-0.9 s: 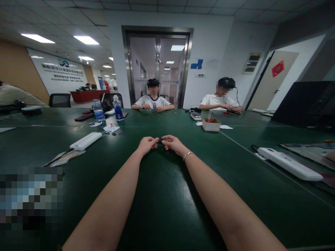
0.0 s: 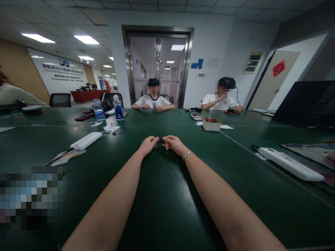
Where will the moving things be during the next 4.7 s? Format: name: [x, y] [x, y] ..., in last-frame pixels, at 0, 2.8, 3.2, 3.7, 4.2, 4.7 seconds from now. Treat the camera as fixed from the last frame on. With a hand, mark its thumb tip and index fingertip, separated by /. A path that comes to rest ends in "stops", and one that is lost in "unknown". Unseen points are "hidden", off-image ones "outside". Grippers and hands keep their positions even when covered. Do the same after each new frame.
left hand: [158, 137]/[157, 143] [174, 138]/[180, 132] [154, 133]/[157, 136] [158, 140]/[159, 139] stops

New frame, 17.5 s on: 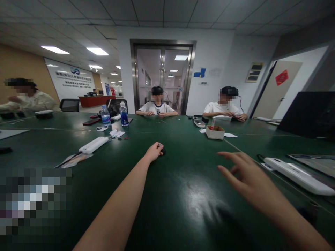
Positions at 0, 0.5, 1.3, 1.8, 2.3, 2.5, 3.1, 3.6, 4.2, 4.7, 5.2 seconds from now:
small black plastic gadget: [163, 151] [162, 143] [164, 146] stops
right hand: [223, 170]/[220, 158] [163, 144]/[163, 142] [167, 147]/[164, 144] stops

